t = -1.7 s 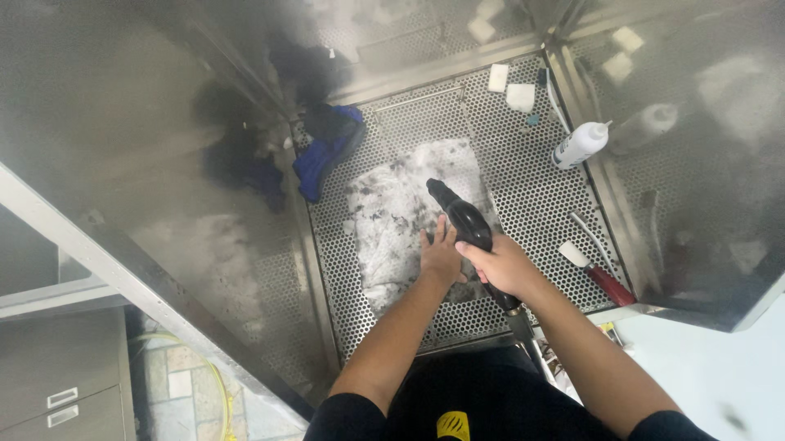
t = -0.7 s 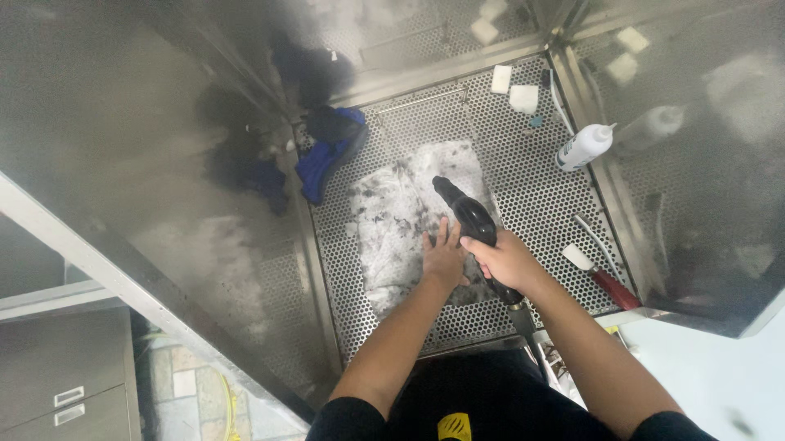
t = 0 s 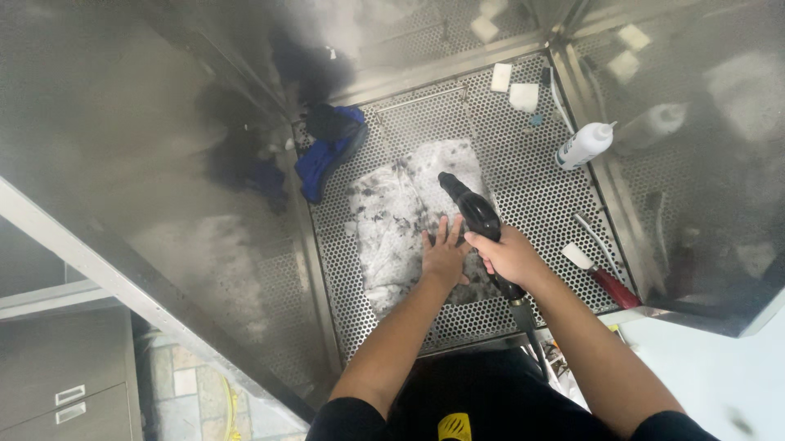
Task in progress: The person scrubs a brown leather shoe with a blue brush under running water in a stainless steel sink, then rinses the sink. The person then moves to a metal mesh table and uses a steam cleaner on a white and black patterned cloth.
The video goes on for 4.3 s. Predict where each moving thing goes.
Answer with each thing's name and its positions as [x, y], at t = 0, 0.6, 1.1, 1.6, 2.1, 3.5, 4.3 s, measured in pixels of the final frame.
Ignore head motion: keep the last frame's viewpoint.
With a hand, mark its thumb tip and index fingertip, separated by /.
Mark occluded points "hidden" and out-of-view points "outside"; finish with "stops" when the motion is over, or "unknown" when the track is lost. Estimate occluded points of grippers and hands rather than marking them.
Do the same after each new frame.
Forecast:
black steam cleaner gun: [480, 218] [471, 213] [513, 230] [551, 325] [533, 370] [537, 343] [497, 289]
white cloth with black spots: [418, 224] [418, 224] [418, 224] [427, 234] [428, 238] [427, 229] [424, 226]
left hand: [465, 285]/[473, 233] [465, 285]/[469, 236] [466, 283]/[476, 234] [483, 316]/[488, 296] [452, 303]/[473, 287] [350, 193]/[334, 191] [383, 276]/[365, 286]
right hand: [469, 235]/[479, 253] [462, 232]/[469, 248] [502, 250]/[508, 264] [536, 346]/[545, 363] [515, 391]/[521, 411] [523, 369]/[525, 371] [487, 315]/[498, 331]

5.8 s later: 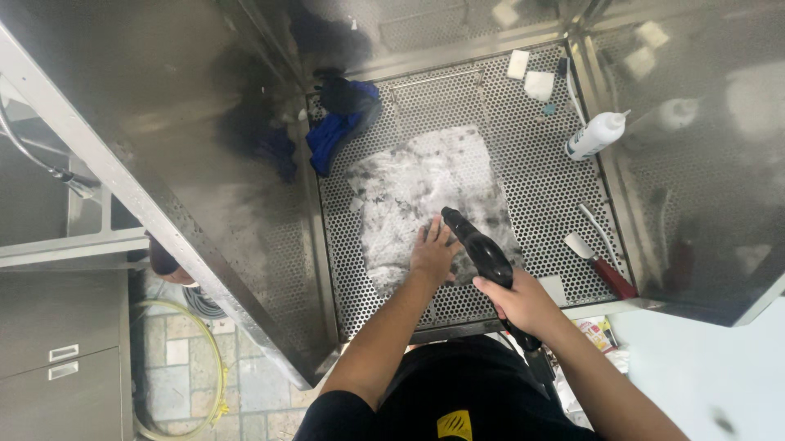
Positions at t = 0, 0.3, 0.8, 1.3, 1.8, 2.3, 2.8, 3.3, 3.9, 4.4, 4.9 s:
black steam cleaner gun: [487, 258] [485, 259] [481, 251] [479, 249] [475, 239] [473, 230] [466, 213] [460, 202] [454, 191] [488, 219] [482, 215]
left hand: [453, 281]/[464, 238] [453, 280]/[463, 239] [453, 281]/[464, 238] [452, 281]/[462, 238] [453, 281]/[464, 239] [453, 280]/[465, 237] [452, 280]/[463, 238] [452, 281]/[462, 240] [452, 279]/[463, 237] [475, 256]/[471, 214] [487, 267]/[483, 220]
right hand: [477, 282]/[494, 303] [474, 280]/[491, 300] [471, 274]/[487, 296] [468, 271]/[486, 292] [465, 261]/[478, 280] [462, 249]/[474, 266] [455, 231]/[462, 246] [447, 221]/[455, 235] [440, 210]/[447, 221] [478, 240]/[487, 253] [470, 236]/[478, 249]

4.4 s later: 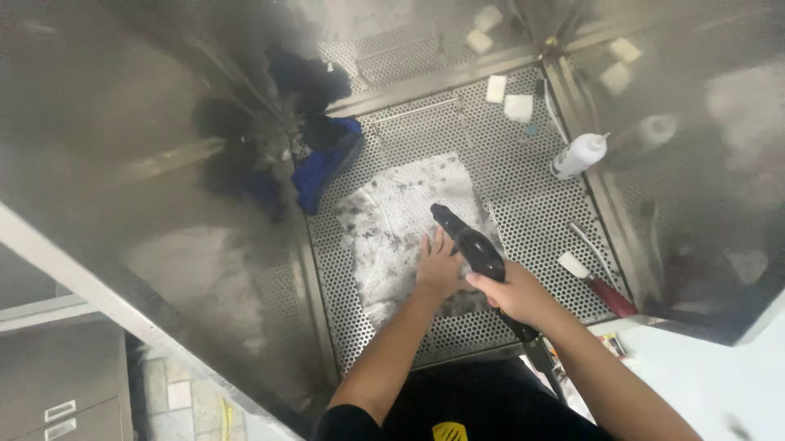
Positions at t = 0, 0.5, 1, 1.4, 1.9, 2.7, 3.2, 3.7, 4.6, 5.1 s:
black steam cleaner gun: [480, 254] [473, 250] [462, 246] [461, 238] [463, 239] [476, 235] [451, 237] [445, 237] [459, 294] [454, 311]
left hand: [471, 284]/[464, 240] [484, 294]/[476, 246] [483, 300]/[483, 245] [477, 304]/[473, 248] [478, 304]/[472, 249] [479, 305]/[472, 247] [473, 294]/[469, 257] [474, 272]/[470, 235] [352, 263]/[346, 273] [391, 321]/[374, 306]
right hand: [471, 276]/[481, 288] [462, 273]/[472, 285] [451, 267]/[463, 280] [453, 260]/[458, 272] [454, 260]/[463, 272] [467, 255]/[475, 268] [443, 260]/[451, 269] [435, 259]/[447, 270] [456, 326]/[468, 331] [451, 342]/[467, 352]

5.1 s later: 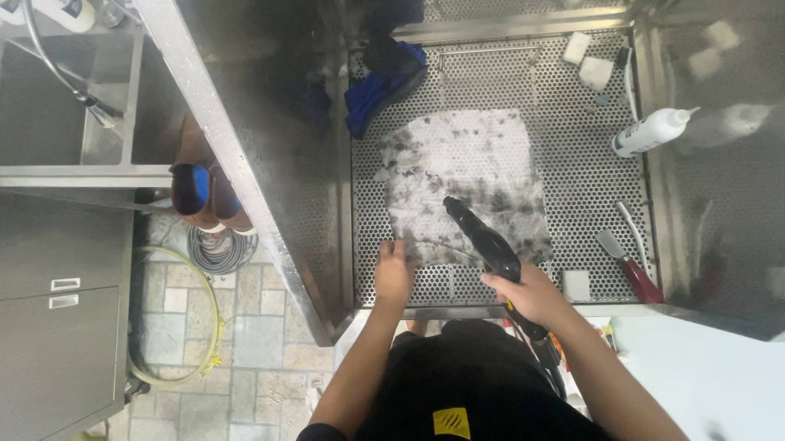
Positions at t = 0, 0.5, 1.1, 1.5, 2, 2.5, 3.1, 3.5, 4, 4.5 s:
black steam cleaner gun: [494, 250] [490, 251] [489, 249] [476, 242] [469, 233] [451, 222] [446, 215] [438, 209] [447, 205] [448, 200]
left hand: [417, 257]/[402, 240] [399, 278]/[385, 269] [459, 261]/[448, 216] [457, 263]/[449, 221] stops
right hand: [486, 279]/[498, 293] [479, 279]/[493, 293] [478, 274]/[494, 292] [465, 266]/[482, 284] [458, 256]/[475, 277] [442, 248]/[455, 266] [437, 240]/[444, 255] [429, 234]/[443, 251] [438, 229]/[451, 245] [437, 222]/[450, 237]

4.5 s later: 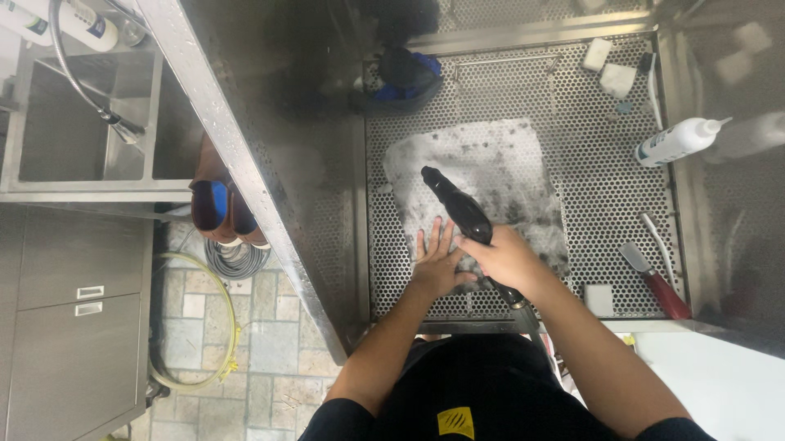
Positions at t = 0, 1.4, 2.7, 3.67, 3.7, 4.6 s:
black steam cleaner gun: [469, 217] [484, 218] [681, 232] [669, 224] stops
white cloth with black spots: [473, 201] [473, 201] [486, 202] [568, 174] [576, 170] [479, 203]
left hand: [476, 279]/[467, 236] [476, 281]/[470, 237] [520, 137]/[520, 130] [430, 166]/[420, 162] [421, 179]/[411, 175] [413, 212]/[407, 208]
right hand: [458, 239]/[471, 254] [472, 240]/[480, 252] [692, 244]/[726, 238] [666, 163]/[663, 156] [683, 147]/[681, 139] [539, 157]/[546, 146]

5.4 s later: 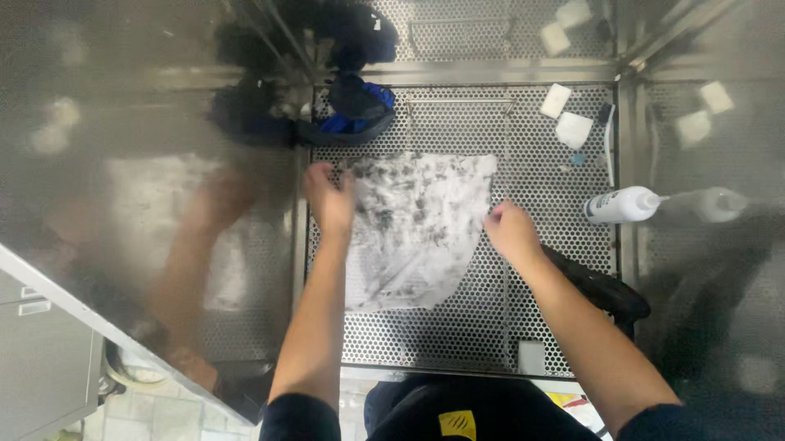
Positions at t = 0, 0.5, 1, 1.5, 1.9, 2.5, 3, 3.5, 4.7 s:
black steam cleaner gun: [607, 293] [607, 293] [607, 293] [607, 293] [609, 292] [577, 396] [546, 415] [538, 412] [528, 359]
white cloth with black spots: [415, 228] [414, 234] [415, 236] [417, 257] [418, 259] [424, 261] [420, 256] stops
left hand: [347, 174]/[329, 169] [441, 301]/[444, 294] [369, 312]/[363, 301] [351, 327]/[350, 319] [444, 348]/[444, 336] [502, 346]/[505, 336] [487, 359]/[501, 326] [483, 361]/[501, 328] [479, 361]/[501, 329]
right hand: [484, 217]/[495, 214] [455, 297]/[446, 300] [490, 292]/[490, 291] [489, 339]/[497, 324] [610, 316]/[658, 306] [565, 417]/[548, 410] [519, 436]/[527, 425] [512, 429]/[520, 418] [506, 380]/[516, 366]

